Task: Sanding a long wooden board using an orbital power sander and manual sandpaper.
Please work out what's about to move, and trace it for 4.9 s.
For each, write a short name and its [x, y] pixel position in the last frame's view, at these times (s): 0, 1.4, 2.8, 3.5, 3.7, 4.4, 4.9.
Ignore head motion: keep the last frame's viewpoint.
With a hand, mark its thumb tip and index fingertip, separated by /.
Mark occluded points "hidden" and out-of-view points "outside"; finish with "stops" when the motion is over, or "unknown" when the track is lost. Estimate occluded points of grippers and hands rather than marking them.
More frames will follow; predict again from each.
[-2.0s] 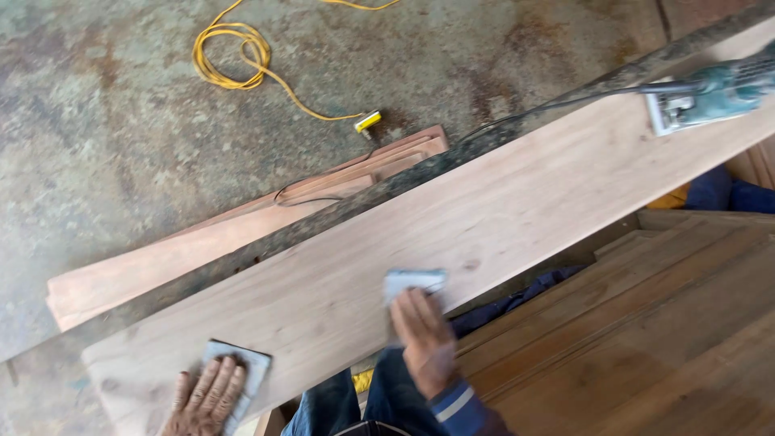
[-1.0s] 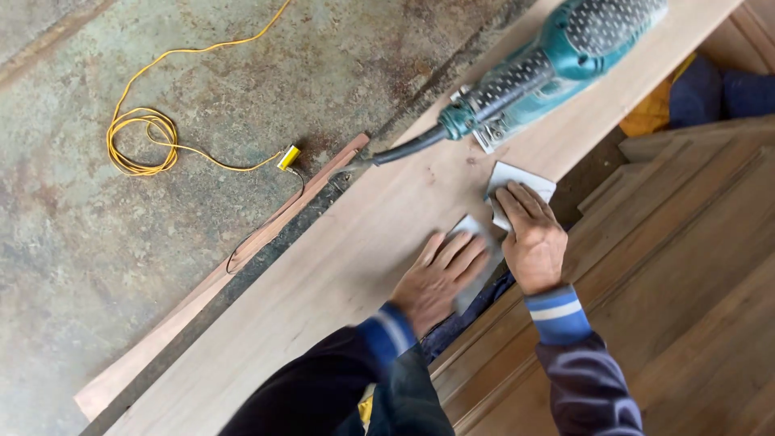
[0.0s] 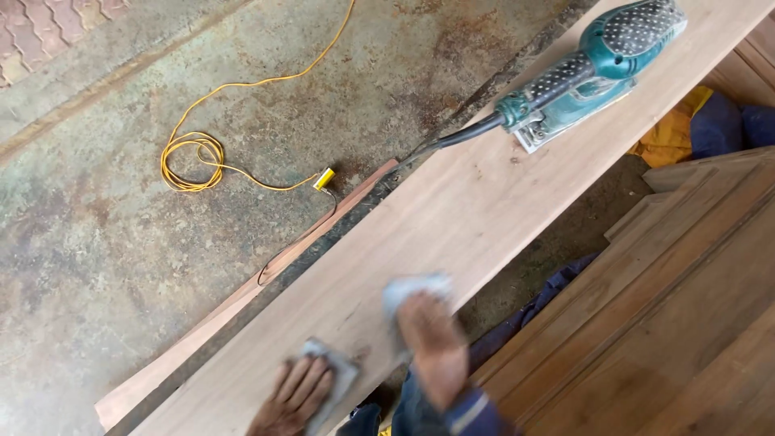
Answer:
folded grey sandpaper sheet: [327, 380] [290, 397] [449, 220] [458, 226] [376, 326] [248, 414] outside
folded sandpaper with blue edge: [417, 303] [332, 271] [526, 215] [526, 209] [532, 212] [310, 332] [353, 317]
left hand: [314, 399]/[328, 371] [284, 425]/[293, 396] [446, 253]/[454, 213] [453, 275]/[463, 222] [377, 353]/[393, 316] outside/[249, 397] outside/[237, 421]
right hand: [429, 318]/[423, 298] [332, 298]/[324, 273] [522, 232]/[513, 212] [521, 230]/[514, 204] [528, 233]/[518, 209] [319, 348]/[311, 329] [350, 345]/[339, 317]

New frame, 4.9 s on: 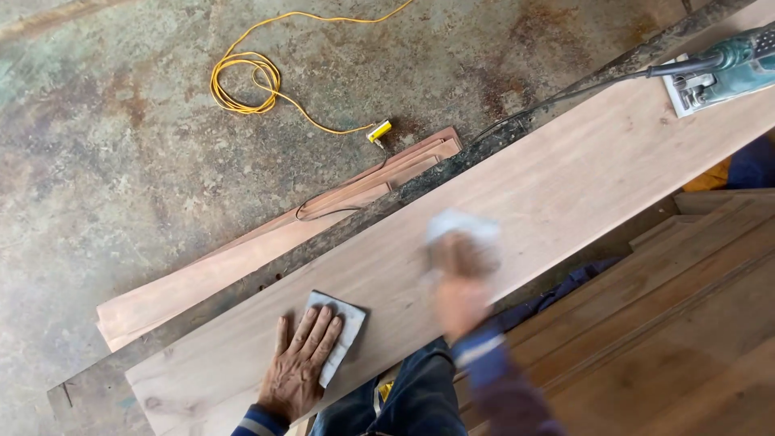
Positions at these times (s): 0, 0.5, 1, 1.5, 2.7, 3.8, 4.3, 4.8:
folded grey sandpaper sheet: [332, 333] [332, 331] [335, 330] [335, 331] [379, 318] [230, 377] stops
folded sandpaper with blue edge: [461, 240] [482, 262] [482, 284] [500, 229] [413, 241] [318, 297] [347, 310] [329, 317]
left hand: [322, 373]/[338, 316] [330, 361]/[337, 318] [327, 362]/[341, 312] [326, 351]/[338, 314] [380, 353]/[383, 306] [236, 412]/[230, 367] [234, 411]/[229, 363] [237, 407]/[235, 356]
right hand: [450, 268]/[451, 236] [467, 288]/[475, 262] [474, 306]/[473, 282] [489, 252]/[501, 251] [419, 265]/[401, 242] [315, 320]/[298, 303] [334, 329]/[329, 315] [321, 334]/[312, 320]

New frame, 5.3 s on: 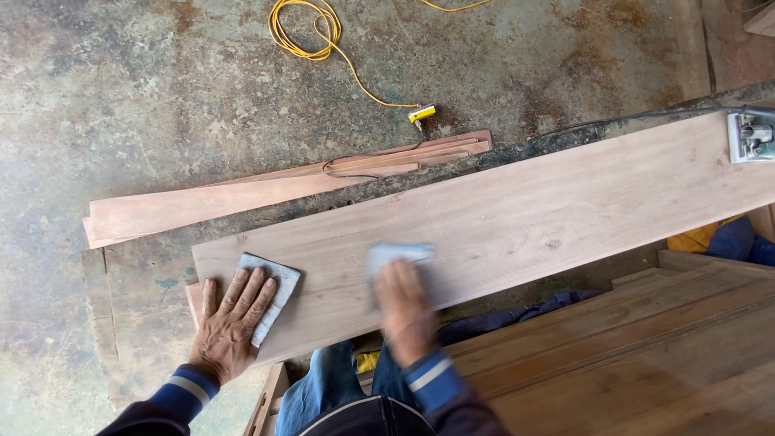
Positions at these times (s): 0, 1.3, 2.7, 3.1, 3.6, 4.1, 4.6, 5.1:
folded grey sandpaper sheet: [266, 294] [397, 267] [301, 275] [296, 267] [316, 254] [312, 258] [369, 232] [676, 139]
folded sandpaper with blue edge: [400, 269] [544, 246] [588, 210] [494, 209] [468, 205] [545, 194] [576, 179] [693, 194]
left hand: [261, 330]/[276, 276] [383, 291]/[405, 267] [295, 309]/[310, 256] [311, 296]/[305, 256] [329, 279]/[320, 239] [328, 284]/[318, 245] [381, 258]/[377, 213] [669, 169]/[686, 132]
right hand: [390, 288]/[385, 268] [544, 266]/[533, 243] [553, 218]/[566, 196] [497, 234]/[488, 205] [478, 213]/[468, 193] [539, 205]/[541, 181] [557, 192]/[571, 169] [682, 209]/[686, 184]

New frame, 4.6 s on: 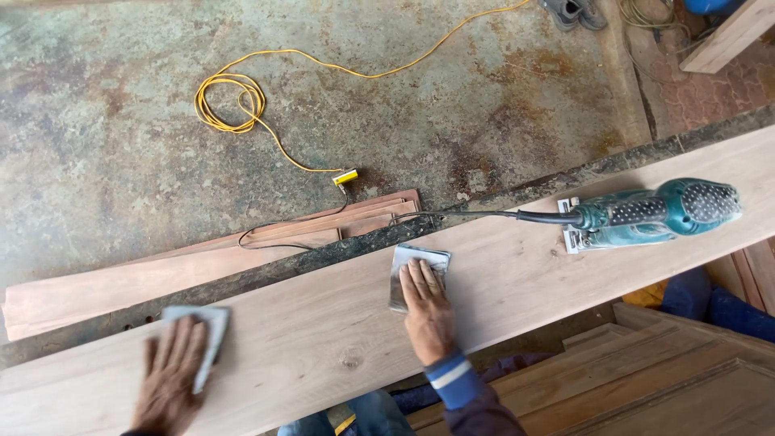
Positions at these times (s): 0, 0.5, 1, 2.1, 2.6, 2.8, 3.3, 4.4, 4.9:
folded grey sandpaper sheet: [196, 342] [535, 224] [426, 290] [183, 360] [184, 365] [197, 359] [198, 367] [109, 397] [99, 399]
folded sandpaper with blue edge: [419, 275] [563, 279] [566, 285] [495, 248] [458, 262] [434, 276] [260, 326] [256, 336] [466, 263]
left hand: [215, 365]/[203, 320] [531, 255]/[544, 216] [415, 320]/[431, 284] [200, 388]/[186, 348] [192, 394]/[181, 351] [195, 393]/[194, 346] [190, 408]/[197, 354] [108, 434]/[106, 380] [108, 434]/[95, 386]
right hand: [408, 285]/[404, 268] [554, 295]/[554, 268] [553, 300]/[555, 273] [490, 267]/[485, 235] [447, 276]/[449, 254] [436, 312]/[422, 276] [259, 344]/[245, 322] [271, 348]/[244, 328] [455, 283]/[455, 253]

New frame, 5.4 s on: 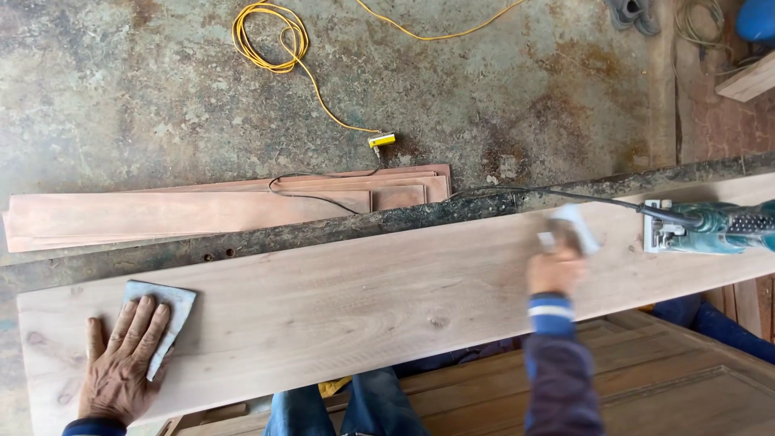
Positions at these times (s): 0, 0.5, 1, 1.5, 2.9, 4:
folded grey sandpaper sheet: [159, 320] [163, 318] [211, 310] [411, 299] [281, 392] [280, 382]
folded sandpaper with blue edge: [567, 233] [543, 258] [522, 267] [541, 282] [357, 349] [389, 351]
left hand: [171, 351]/[164, 306] [176, 347]/[171, 301] [199, 334]/[224, 289] [397, 321]/[418, 298] [261, 425]/[287, 386] [261, 415]/[295, 367]
right hand: [551, 254]/[562, 228] [520, 255]/[516, 250] [516, 287]/[515, 256] [518, 299]/[533, 273] [361, 367]/[353, 349] [393, 368]/[378, 342]

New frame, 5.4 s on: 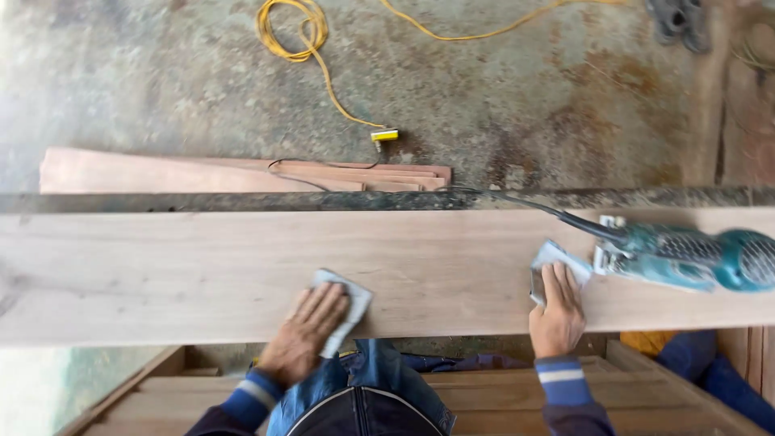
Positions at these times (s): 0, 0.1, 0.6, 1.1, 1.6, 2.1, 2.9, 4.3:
folded grey sandpaper sheet: [340, 308] [280, 303] [136, 316] [128, 288] [65, 280] [56, 287] [80, 292] [82, 325]
folded sandpaper with blue edge: [559, 271] [514, 271] [525, 247] [385, 241] [171, 261] [315, 247] [200, 280] [97, 240]
left hand: [321, 344]/[346, 295] [280, 343]/[296, 291] [167, 331]/[140, 300] [143, 314]/[121, 272] [93, 304]/[58, 266] [76, 313]/[54, 269] [96, 321]/[75, 274] [68, 337]/[106, 308]
right hand: [543, 295]/[538, 265] [481, 294]/[496, 269] [509, 273]/[500, 249] [405, 269]/[371, 249] [184, 280]/[154, 261] [310, 272]/[301, 243] [230, 291]/[200, 267] [114, 261]/[80, 240]

